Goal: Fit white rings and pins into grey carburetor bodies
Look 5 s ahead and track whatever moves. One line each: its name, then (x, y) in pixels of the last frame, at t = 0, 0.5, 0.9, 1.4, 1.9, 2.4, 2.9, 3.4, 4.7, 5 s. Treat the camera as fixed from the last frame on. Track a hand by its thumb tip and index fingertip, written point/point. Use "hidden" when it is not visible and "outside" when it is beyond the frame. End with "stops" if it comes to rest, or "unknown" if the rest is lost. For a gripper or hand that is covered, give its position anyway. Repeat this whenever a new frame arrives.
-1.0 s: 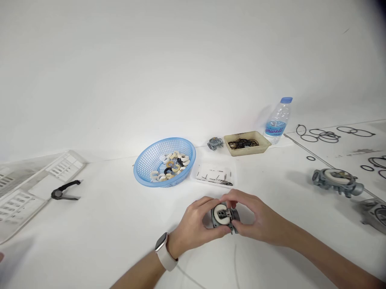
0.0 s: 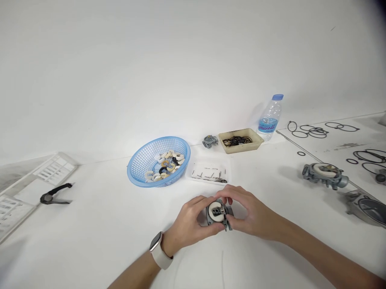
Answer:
left hand: (223, 227)/(222, 197) (222, 227)/(222, 198) (222, 227)/(222, 200) (222, 226)/(222, 200) (219, 231)/(220, 210) stops

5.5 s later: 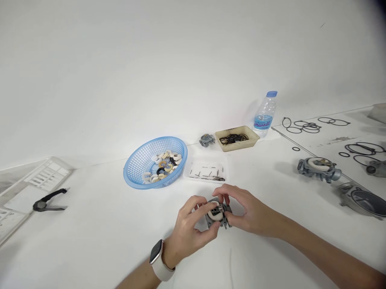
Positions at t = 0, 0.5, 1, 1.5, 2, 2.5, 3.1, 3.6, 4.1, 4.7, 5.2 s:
left hand: (214, 220)/(219, 205) (211, 211)/(218, 209) (213, 213)/(216, 203) (221, 226)/(220, 200) (223, 232)/(221, 206) (223, 227)/(219, 204) (222, 230)/(219, 206) (224, 233)/(220, 208) (225, 232)/(219, 208) (222, 228)/(217, 206) (222, 227)/(217, 206)
right hand: (228, 213)/(215, 200) (230, 215)/(215, 203) (233, 220)/(213, 205) (233, 220)/(214, 205) (233, 221)/(214, 208) (233, 219)/(214, 206) (234, 222)/(213, 207) (233, 219)/(216, 211) stops

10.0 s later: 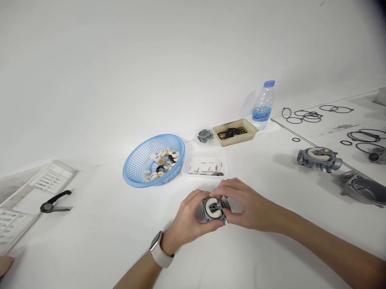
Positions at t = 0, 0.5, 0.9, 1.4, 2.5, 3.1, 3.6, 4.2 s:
right hand: (229, 209)/(213, 203) (230, 212)/(213, 204) (230, 211)/(213, 205) (230, 212)/(214, 205) (229, 209)/(212, 204) (231, 211)/(211, 203) (232, 216)/(214, 209) (231, 213)/(212, 207)

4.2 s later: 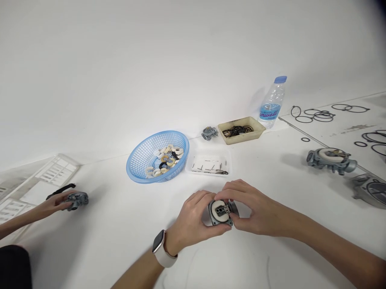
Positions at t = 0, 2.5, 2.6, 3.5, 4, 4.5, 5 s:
grey carburetor body with cream ring: (222, 212) hidden (291, 139) stops
grey carburetor body: (77, 200) (102, 191) (122, 198) (216, 199) (202, 196) (210, 203) (213, 206)
left hand: (230, 228)/(223, 201) (105, 200)/(108, 187) (126, 207)/(128, 199) (220, 217)/(213, 183) (211, 217)/(206, 180) (221, 210)/(210, 186) (219, 221)/(209, 188)

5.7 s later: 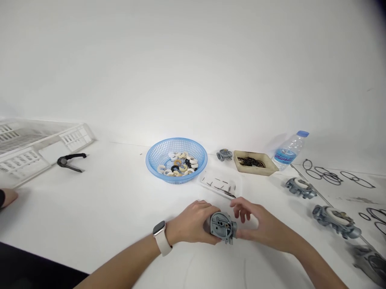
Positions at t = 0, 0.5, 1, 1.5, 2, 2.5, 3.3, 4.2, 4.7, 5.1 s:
grey carburetor body: (221, 227) (226, 224) (223, 215) (224, 223) (228, 224) stops
white plastic ring: hidden hidden (177, 156) (241, 199) (229, 219) (225, 219) stops
small metal pin: hidden hidden hidden hidden hidden hidden hidden (231, 186) (233, 203) (232, 206)
left hand: (219, 246)/(222, 218) (223, 247)/(224, 212) (227, 241)/(223, 204) (223, 236)/(224, 214) (220, 234)/(226, 208) (221, 229)/(226, 211) (225, 230)/(225, 215) stops
right hand: (236, 233)/(231, 211) (175, 159)/(176, 155) (176, 157)/(179, 159) (246, 191)/(235, 193) (228, 232)/(222, 213) (229, 231)/(223, 215) (218, 189)/(219, 186) (231, 191)/(227, 184) (232, 205)/(231, 201) (234, 207)/(233, 205)

